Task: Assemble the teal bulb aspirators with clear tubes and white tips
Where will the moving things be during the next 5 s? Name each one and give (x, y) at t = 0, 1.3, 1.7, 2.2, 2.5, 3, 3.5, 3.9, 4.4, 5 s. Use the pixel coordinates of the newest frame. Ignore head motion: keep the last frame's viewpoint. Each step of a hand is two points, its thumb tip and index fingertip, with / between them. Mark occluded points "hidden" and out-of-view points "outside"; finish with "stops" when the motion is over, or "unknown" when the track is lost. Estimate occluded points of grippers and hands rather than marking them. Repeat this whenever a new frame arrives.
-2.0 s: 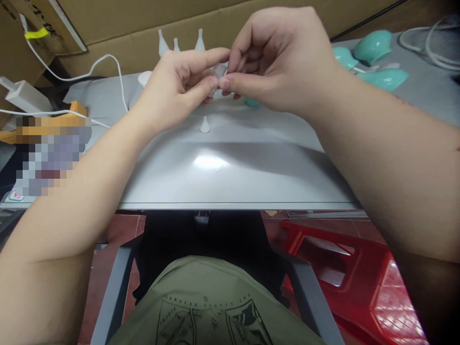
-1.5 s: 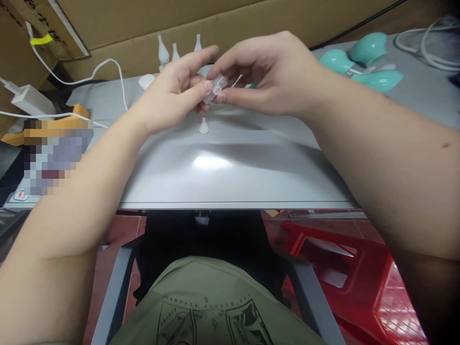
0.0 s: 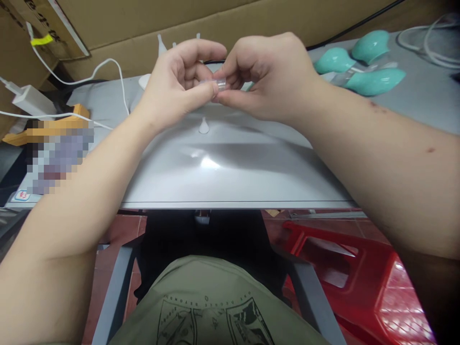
clear plastic tube: (219, 85) (241, 75) (244, 70) (229, 37) (215, 57) (232, 56) (225, 79) (222, 81) (222, 83) (221, 85)
teal rubber bulb: (252, 93) (252, 93) (252, 93) (233, 90) (219, 100) (205, 94) (199, 92) (198, 94) stops
left hand: (221, 90)/(227, 61) (210, 109)/(209, 108) (208, 113)/(208, 112) (226, 99)/(221, 96) (228, 111)/(224, 105) (205, 102)/(208, 104) (200, 102)/(201, 103) (207, 104)/(202, 106) (208, 103)/(206, 102) (211, 106)/(206, 104)
right hand: (209, 102)/(222, 89) (239, 85)/(235, 75) (242, 81)/(239, 69) (226, 54)/(227, 43) (208, 66)/(218, 60) (227, 62)/(231, 52) (221, 87)/(219, 78) (214, 94)/(219, 81) (216, 99)/(219, 83) (214, 100)/(217, 85)

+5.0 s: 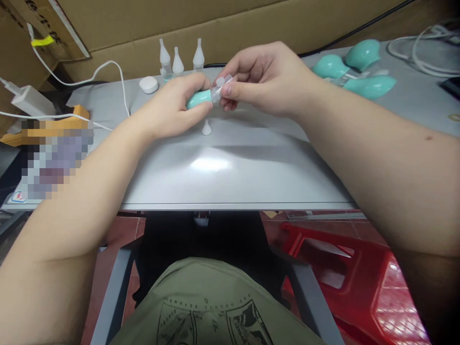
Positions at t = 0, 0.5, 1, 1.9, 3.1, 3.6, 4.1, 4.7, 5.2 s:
clear plastic tube: (222, 88) (220, 87) (220, 81) (216, 89) (214, 101) (214, 95) (216, 95) (209, 90) (204, 94)
teal rubber bulb: (199, 99) (199, 99) (199, 96) (199, 94) (198, 105) (197, 101) (196, 101) (192, 98) (193, 108)
white nozzle tip: (206, 127) (206, 127) (206, 127) (206, 127) (206, 127) (206, 127) (206, 127) (211, 126) (215, 123)
left hand: (211, 109)/(207, 107) (211, 107)/(201, 105) (213, 105)/(203, 102) (211, 101)/(212, 98) (205, 113)/(204, 114) (209, 109)/(211, 109) (209, 109)/(215, 104) (207, 99)/(205, 102) (206, 107)/(203, 102)
right hand: (215, 103)/(218, 89) (209, 102)/(219, 86) (206, 88)/(223, 79) (211, 98)/(217, 99) (206, 113)/(217, 114) (202, 107)/(217, 112) (198, 118)/(215, 114) (213, 135)/(216, 130) (218, 130)/(212, 128)

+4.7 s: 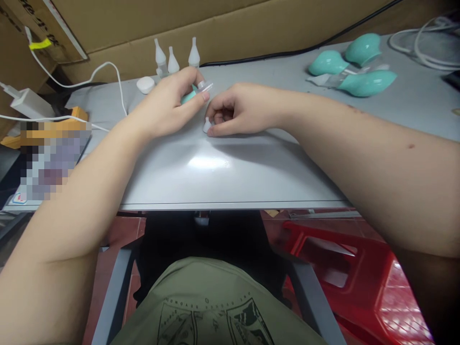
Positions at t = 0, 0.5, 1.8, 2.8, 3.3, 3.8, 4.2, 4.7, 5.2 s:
clear plastic tube: (204, 89) (200, 94) (206, 95) (208, 85) (210, 91) stops
teal rubber bulb: (189, 98) (190, 108) (190, 125) (195, 123) (198, 122) stops
white nozzle tip: (207, 126) (211, 123) (217, 88) (220, 78) stops
left hand: (203, 99)/(201, 102) (202, 107)/(199, 102) (213, 104)/(203, 112) (215, 93)/(209, 102) (222, 107)/(212, 103) (222, 106)/(210, 101) (222, 106)/(210, 102) (221, 106)/(208, 101) (217, 108)/(209, 103)
right hand: (211, 134)/(213, 129) (216, 130)/(210, 128) (217, 87)/(213, 87) (213, 85)/(217, 75) (213, 82)/(220, 76) (212, 84)/(219, 74) (216, 78)/(216, 75) (220, 80)/(216, 78) (221, 84)/(216, 81)

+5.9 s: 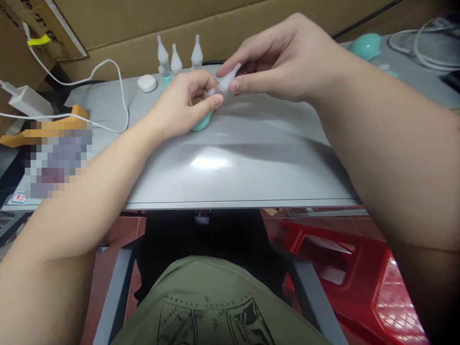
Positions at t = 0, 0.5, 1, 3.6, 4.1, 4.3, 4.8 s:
clear plastic tube: (216, 92) (215, 95) (213, 93) (216, 74) stops
teal rubber bulb: (203, 122) (202, 125) (202, 124) (213, 97) stops
white nozzle tip: (228, 80) (227, 84) (224, 83) (220, 57) stops
dark smartphone: (452, 82) (452, 82) (452, 82) hidden hidden hidden (323, 52)
left hand: (225, 106)/(214, 104) (217, 106)/(213, 103) (219, 105)/(211, 102) (136, 54)/(147, 41) (145, 45)/(146, 42) (147, 42)/(145, 43) (150, 36)/(144, 41)
right hand: (226, 92)/(217, 75) (223, 95)/(221, 83) (213, 96)/(219, 86) unknown

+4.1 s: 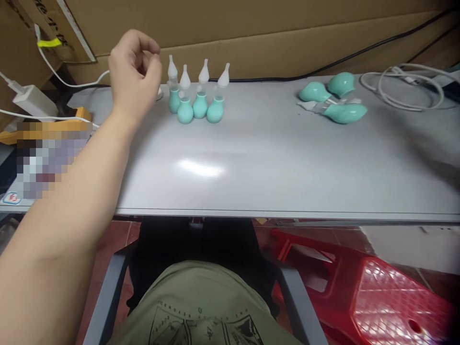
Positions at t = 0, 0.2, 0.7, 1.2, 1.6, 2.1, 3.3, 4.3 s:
dark smartphone: hidden hidden (312, 84) (298, 90) (299, 94) stops
left hand: (156, 58)/(159, 57) (158, 56)/(158, 58) (162, 52)/(156, 55) (176, 52)/(161, 61) (175, 55)/(160, 60) (174, 57)/(162, 62) (177, 58)/(159, 64) (179, 61)/(159, 66)

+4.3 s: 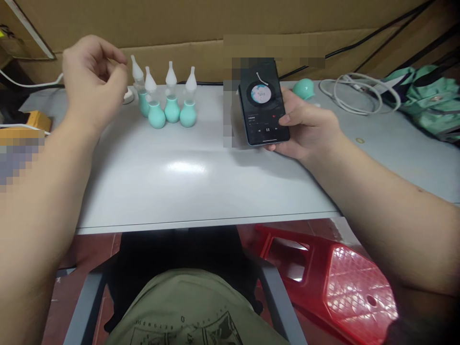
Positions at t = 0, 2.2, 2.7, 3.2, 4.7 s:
clear plastic tube: (189, 96) (189, 96) (189, 96) (189, 96) (205, 87)
teal rubber bulb: (188, 115) (188, 115) (188, 115) (188, 115) (197, 110)
white nozzle tip: (191, 81) (191, 81) (191, 81) (191, 81) (210, 69)
dark smartphone: (264, 102) hidden hidden (350, 142) (350, 142)
assembled teal aspirator: (154, 99) (154, 99) (154, 99) (155, 99) (157, 85)
left hand: (144, 63)/(122, 68) (147, 105)/(141, 80) (150, 97)/(141, 89) (164, 119)/(152, 104) (164, 93)/(162, 82)

